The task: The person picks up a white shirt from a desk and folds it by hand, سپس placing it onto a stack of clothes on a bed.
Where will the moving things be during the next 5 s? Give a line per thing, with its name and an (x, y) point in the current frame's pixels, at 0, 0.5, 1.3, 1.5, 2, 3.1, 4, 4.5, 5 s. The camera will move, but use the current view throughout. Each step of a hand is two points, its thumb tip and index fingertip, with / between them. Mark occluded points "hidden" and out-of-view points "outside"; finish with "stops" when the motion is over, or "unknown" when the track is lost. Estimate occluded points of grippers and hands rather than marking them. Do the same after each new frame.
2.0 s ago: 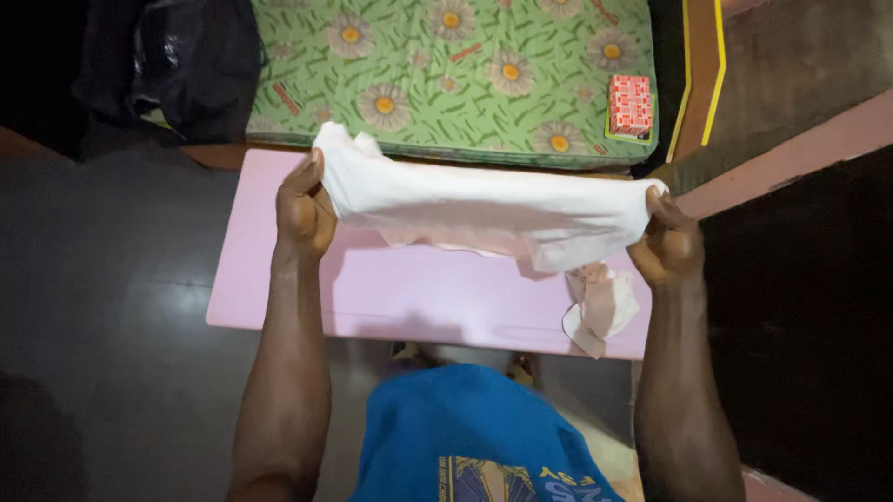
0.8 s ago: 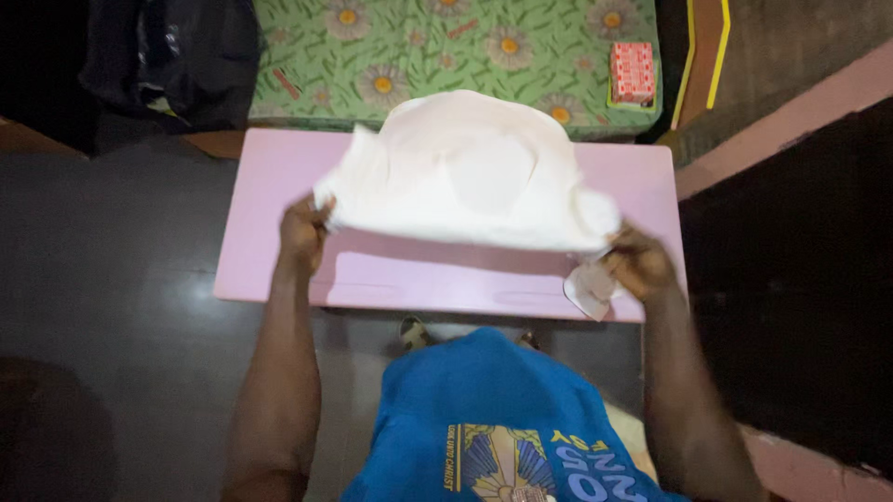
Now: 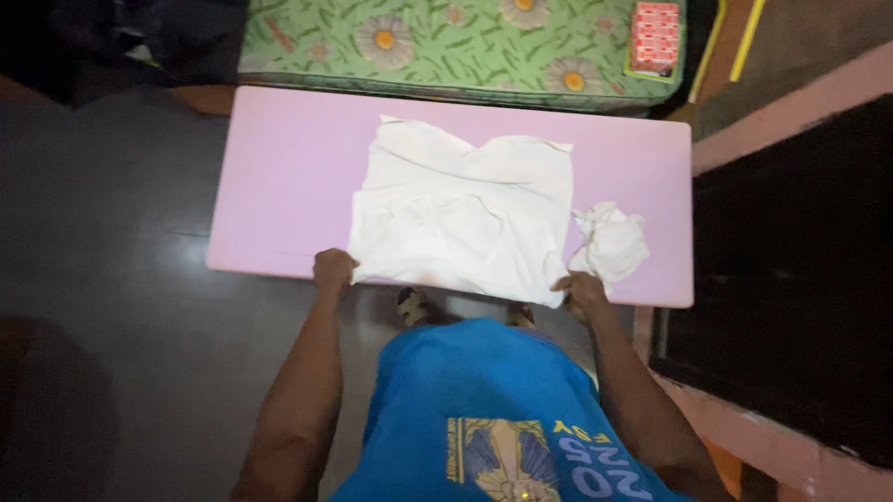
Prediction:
white V-neck T-shirt: (463, 216) (464, 213) (494, 100) (519, 35) (528, 11) (439, 214) (427, 212) (437, 211) (437, 212)
left hand: (359, 256)/(355, 259) (356, 225)/(354, 231) outside unknown
right hand: (553, 281)/(554, 281) (556, 260)/(553, 261) (664, 73)/(682, 51) outside (730, 56)/(713, 29) (551, 228)/(550, 231) (526, 137)/(544, 120) (535, 157)/(548, 155) (545, 148)/(547, 153)

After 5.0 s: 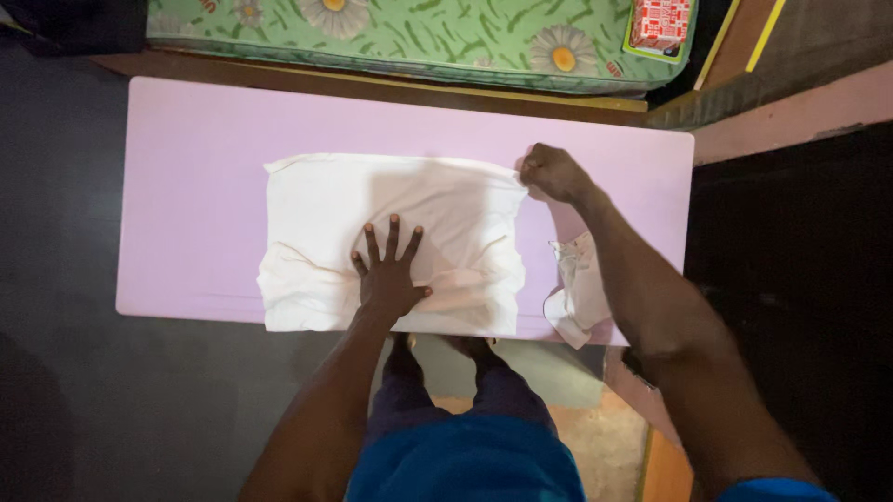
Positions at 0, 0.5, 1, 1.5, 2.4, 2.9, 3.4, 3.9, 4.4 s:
white V-neck T-shirt: (393, 244) (398, 248) (398, 244) (398, 239) (400, 235) (397, 209) (401, 218) (395, 202) (399, 188)
left hand: (431, 293)/(419, 226) (410, 256)/(393, 221) (266, 172)/(250, 161) (253, 146)/(257, 151) (276, 145)/(261, 151) (280, 160)/(261, 145) (287, 228)/(268, 216) (217, 167)/(207, 154) (278, 236)/(270, 227)
right hand: (522, 173)/(525, 179) (494, 190)/(496, 188) (458, 218)/(473, 205) (460, 216)/(472, 204) (523, 165)/(530, 165) (542, 188)/(534, 189) (511, 244)/(524, 243) (591, 206)/(603, 207) (505, 255)/(511, 251)

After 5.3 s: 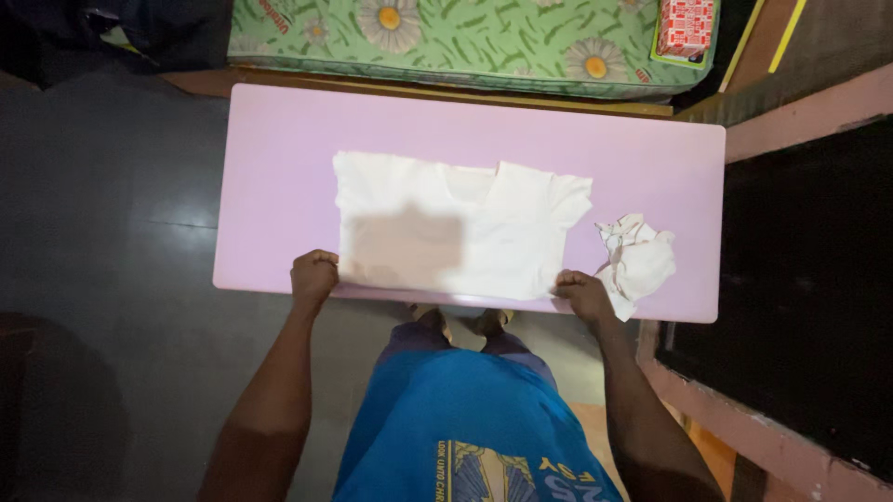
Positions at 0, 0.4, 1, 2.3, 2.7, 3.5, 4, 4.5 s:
white V-neck T-shirt: (455, 229) (459, 219) (527, 63) (452, 218) (449, 220) (457, 219) (458, 217) (469, 218)
left hand: (330, 267)/(339, 264) (343, 235)/(347, 236) outside (369, 258)/(367, 246) (497, 277)/(497, 255) (547, 254)/(546, 237) (538, 242)/(550, 210) (534, 262)/(532, 222)
right hand: (560, 287)/(558, 282) (560, 253)/(575, 255) (772, 52)/(765, 57) (580, 222)/(582, 225) (531, 264)/(532, 245) (580, 186)/(581, 183) (557, 240)/(556, 223) (589, 267)/(588, 265)

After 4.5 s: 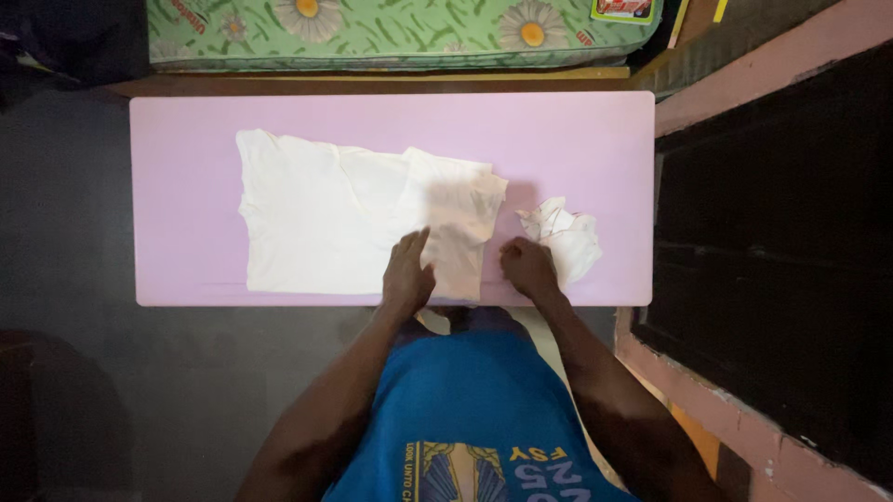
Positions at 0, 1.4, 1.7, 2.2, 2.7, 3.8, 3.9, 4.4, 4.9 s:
white V-neck T-shirt: (368, 220) (380, 223) (369, 221) (372, 223) (365, 231) (314, 107) (334, 128) (375, 223) (377, 223)
left hand: (432, 262)/(425, 221) (251, 245)/(248, 245) (264, 233)/(255, 237) (234, 237)/(239, 236) (253, 258)/(254, 269) (47, 72)/(72, 73) (128, 144)/(140, 135) (258, 266)/(259, 263) (234, 235)/(234, 229)
right hand: (501, 260)/(502, 257) (478, 261)/(487, 263) (474, 266)/(480, 266) (486, 232)/(487, 235) (454, 272)/(463, 282) (487, 136)/(494, 123) (489, 190)/(496, 175) (462, 281)/(475, 292) (480, 260)/(486, 258)

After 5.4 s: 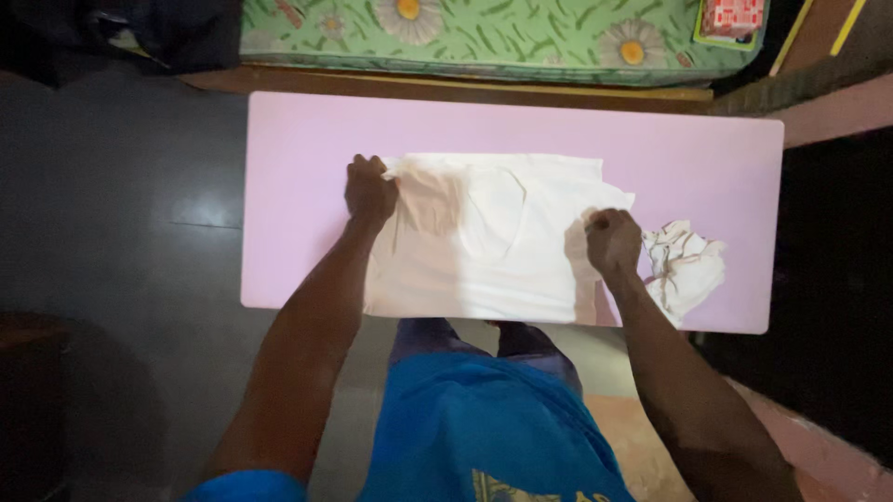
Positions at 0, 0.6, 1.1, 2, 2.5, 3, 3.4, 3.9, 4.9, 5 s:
white V-neck T-shirt: (488, 237) (485, 219) (484, 219) (485, 220) (487, 206) (481, 199) (486, 198) (481, 202) (469, 232) (466, 232)
left hand: (396, 181)/(380, 169) (359, 165)/(344, 160) (360, 154)/(360, 149) (354, 136)/(359, 132) (352, 121)/(356, 118) (350, 185)/(335, 177) (379, 255)/(368, 254) (381, 253)/(372, 253) (354, 293)/(351, 286) (354, 291)/(350, 284)
right hand: (593, 225)/(593, 223) (600, 168)/(612, 174) (614, 196)/(619, 191) (627, 193)/(623, 187) (644, 167)/(640, 166) (635, 195)/(637, 196) (576, 274)/(587, 281) (579, 289)/(583, 283) (593, 296)/(590, 301) (595, 280)/(595, 288)

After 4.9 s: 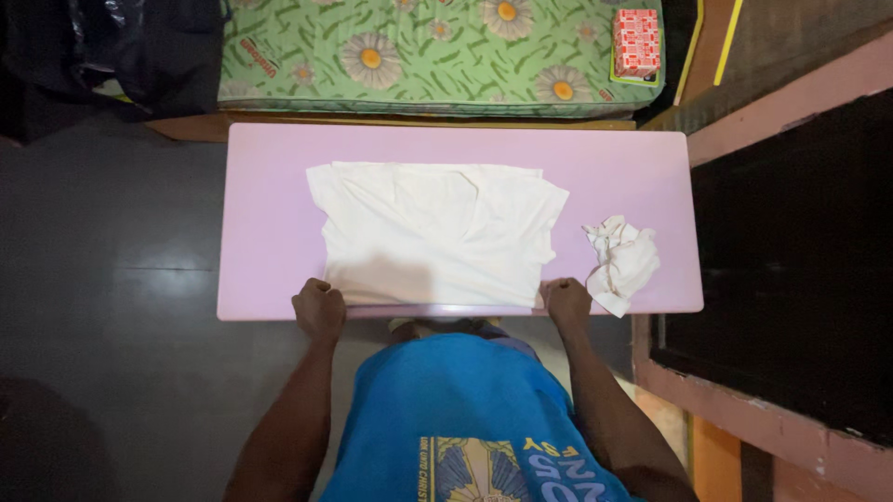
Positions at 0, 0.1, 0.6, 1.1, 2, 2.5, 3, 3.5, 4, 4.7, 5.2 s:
left hand: (330, 295)/(327, 290) (330, 292)/(327, 288) (376, 278)/(377, 254) (414, 277)/(415, 251) (374, 284)/(363, 262) (330, 250)/(317, 248) (317, 240)/(315, 238) (382, 260)/(387, 241) (352, 215)/(331, 211) (357, 180)/(356, 174) (380, 269)/(369, 265)
right hand: (552, 283)/(550, 290) (552, 269)/(553, 278) (548, 249)/(550, 254) (518, 264)/(516, 238) (524, 286)/(541, 275) (532, 280)/(536, 271) (498, 289)/(506, 277) (498, 289)/(507, 278) (505, 293)/(508, 282) stops

